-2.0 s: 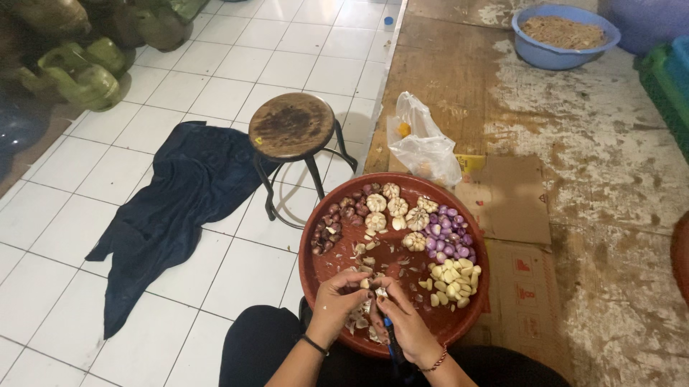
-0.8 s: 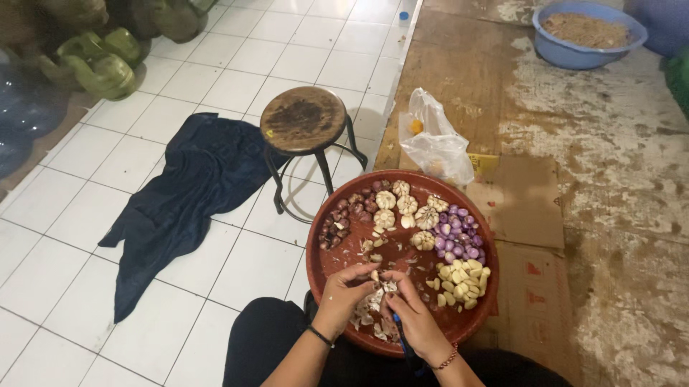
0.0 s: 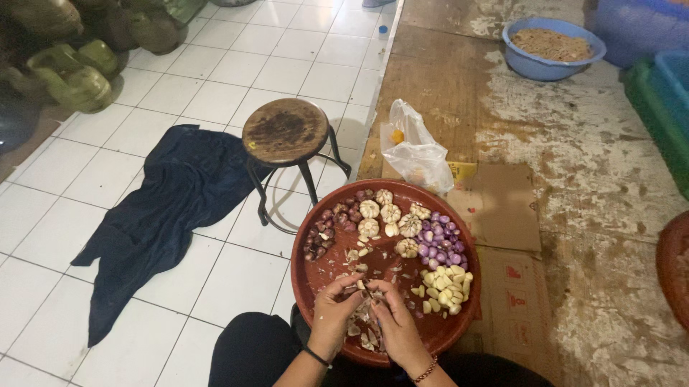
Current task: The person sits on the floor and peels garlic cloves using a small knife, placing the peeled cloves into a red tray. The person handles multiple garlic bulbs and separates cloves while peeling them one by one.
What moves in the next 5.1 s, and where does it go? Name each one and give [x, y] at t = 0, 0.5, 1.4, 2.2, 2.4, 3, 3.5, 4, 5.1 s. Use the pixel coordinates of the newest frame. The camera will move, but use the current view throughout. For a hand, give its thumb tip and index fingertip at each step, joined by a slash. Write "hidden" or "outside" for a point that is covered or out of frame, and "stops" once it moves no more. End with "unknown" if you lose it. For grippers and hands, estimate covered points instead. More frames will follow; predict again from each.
small blue-handled knife: [378, 304] [374, 302] [376, 313] [373, 306] [379, 298] [373, 309] [369, 306] [371, 304] [382, 322]
left hand: [363, 294]/[362, 276] [361, 294]/[361, 276] [359, 295]/[362, 277] [359, 293]/[361, 276] [359, 293]/[362, 276] [347, 286]/[359, 276] [355, 292]/[365, 281] [359, 291]/[364, 279] [349, 284]/[353, 274]

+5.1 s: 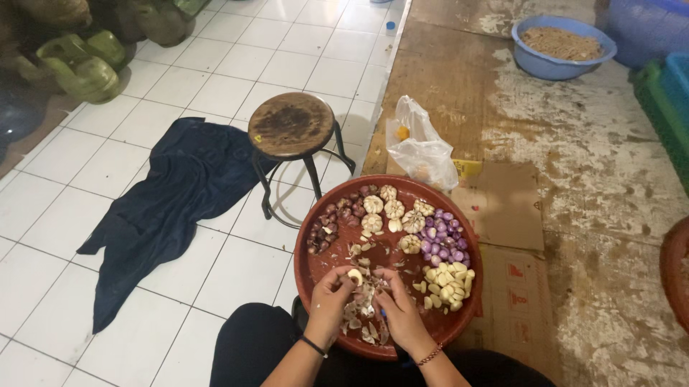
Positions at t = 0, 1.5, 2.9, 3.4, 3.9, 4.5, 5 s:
small blue-handled knife: [384, 316] [382, 322] [378, 310] [374, 300] stops
left hand: [353, 278]/[357, 269] [359, 286]/[363, 264] [356, 282]/[362, 265] [360, 285]/[366, 269] stops

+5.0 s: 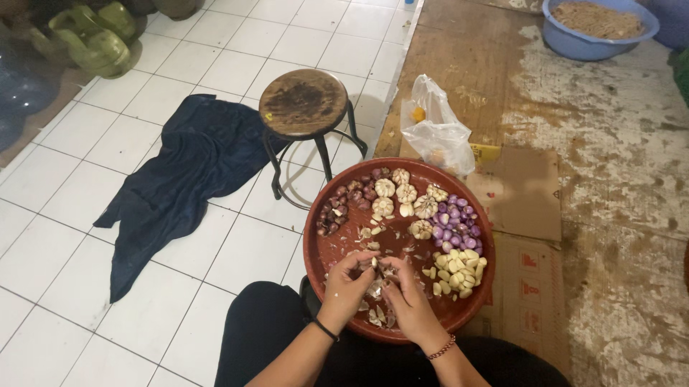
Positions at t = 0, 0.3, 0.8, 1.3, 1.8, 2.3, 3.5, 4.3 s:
small blue-handled knife: [384, 283] [382, 280] [390, 282] [394, 305] [392, 304] [388, 294] [383, 287] [383, 280]
left hand: [373, 271]/[378, 254] [372, 271]/[376, 255] [368, 267]/[378, 252] [361, 262]/[364, 250] [366, 267]/[368, 257] [361, 263]/[362, 256] [368, 268]/[365, 244] [368, 270]/[365, 252]

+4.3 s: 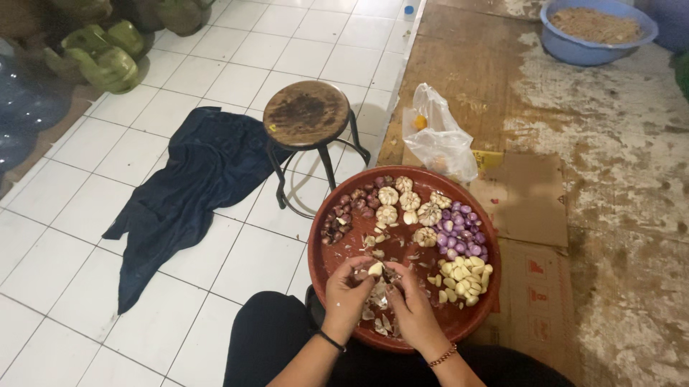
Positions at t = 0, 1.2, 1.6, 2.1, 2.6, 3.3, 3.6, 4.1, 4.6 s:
small blue-handled knife: [389, 288] [394, 292] [390, 292] [401, 314] [400, 315] [400, 318] [399, 316] [400, 317] hidden
garlic clove: [376, 269] [374, 273] [374, 274] [373, 274] [373, 275] [367, 273] [368, 274] [366, 272] [463, 268]
left hand: [374, 277]/[371, 260] [370, 277]/[370, 267] [371, 278]/[369, 268] [367, 278]/[370, 268] [368, 275]/[368, 259] [364, 279]/[364, 255] [365, 281]/[366, 256] [362, 277]/[362, 254] [464, 276]/[466, 260]
right hand: [389, 290]/[387, 264] [387, 296]/[387, 271] [387, 294]/[386, 272] [391, 290]/[384, 274] [392, 292]/[383, 276] [390, 295]/[379, 274] [389, 295]/[378, 278] [389, 290]/[381, 277] [382, 297]/[379, 294]

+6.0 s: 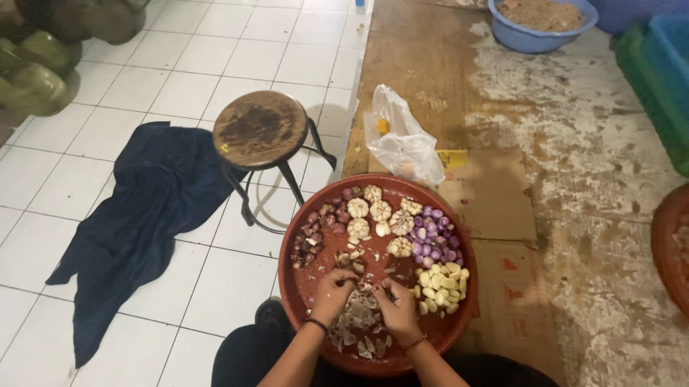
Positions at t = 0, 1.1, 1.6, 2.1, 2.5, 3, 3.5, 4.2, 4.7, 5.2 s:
garlic clove: hidden [342, 312] [353, 309] [358, 306] [360, 309] [359, 306] [356, 312] [361, 317] [359, 304] [342, 302]
left hand: [352, 282]/[357, 277] [346, 320]/[344, 310] [351, 309]/[350, 302] [353, 312]/[350, 307] [355, 315]/[353, 311] [357, 316]/[356, 314] [353, 317]/[352, 314] [358, 320]/[356, 315] [354, 316]/[359, 302] [343, 309]/[350, 295]
right hand: [377, 287]/[378, 294] [371, 327]/[365, 309] [367, 315]/[360, 301] [366, 314]/[361, 302] [368, 313]/[362, 304] [369, 311]/[363, 305] [369, 315]/[364, 311] [371, 314]/[365, 311] [380, 312]/[364, 307] [380, 312]/[366, 308]

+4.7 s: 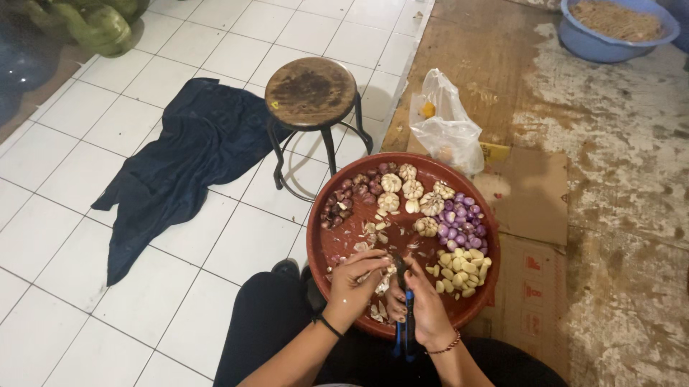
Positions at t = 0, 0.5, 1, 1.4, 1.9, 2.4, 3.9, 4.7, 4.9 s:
small blue-handled knife: [408, 301] [409, 301] [395, 296] [391, 294] [384, 281] [394, 291] [391, 284] stops
garlic clove: [388, 261] [370, 259] [372, 263] [374, 266] [374, 265] stops
left hand: [381, 272]/[388, 259] [371, 265]/[379, 254] [369, 271]/[372, 257] [371, 274]/[375, 261] [371, 272]/[372, 260] [367, 268]/[371, 255] [373, 272]/[380, 255] stops
right hand: [408, 271]/[393, 265] [408, 272]/[394, 266] [390, 288]/[389, 283] [389, 292]/[381, 268] [386, 285]/[380, 262] [391, 286]/[386, 271] [389, 286]/[386, 259] stops

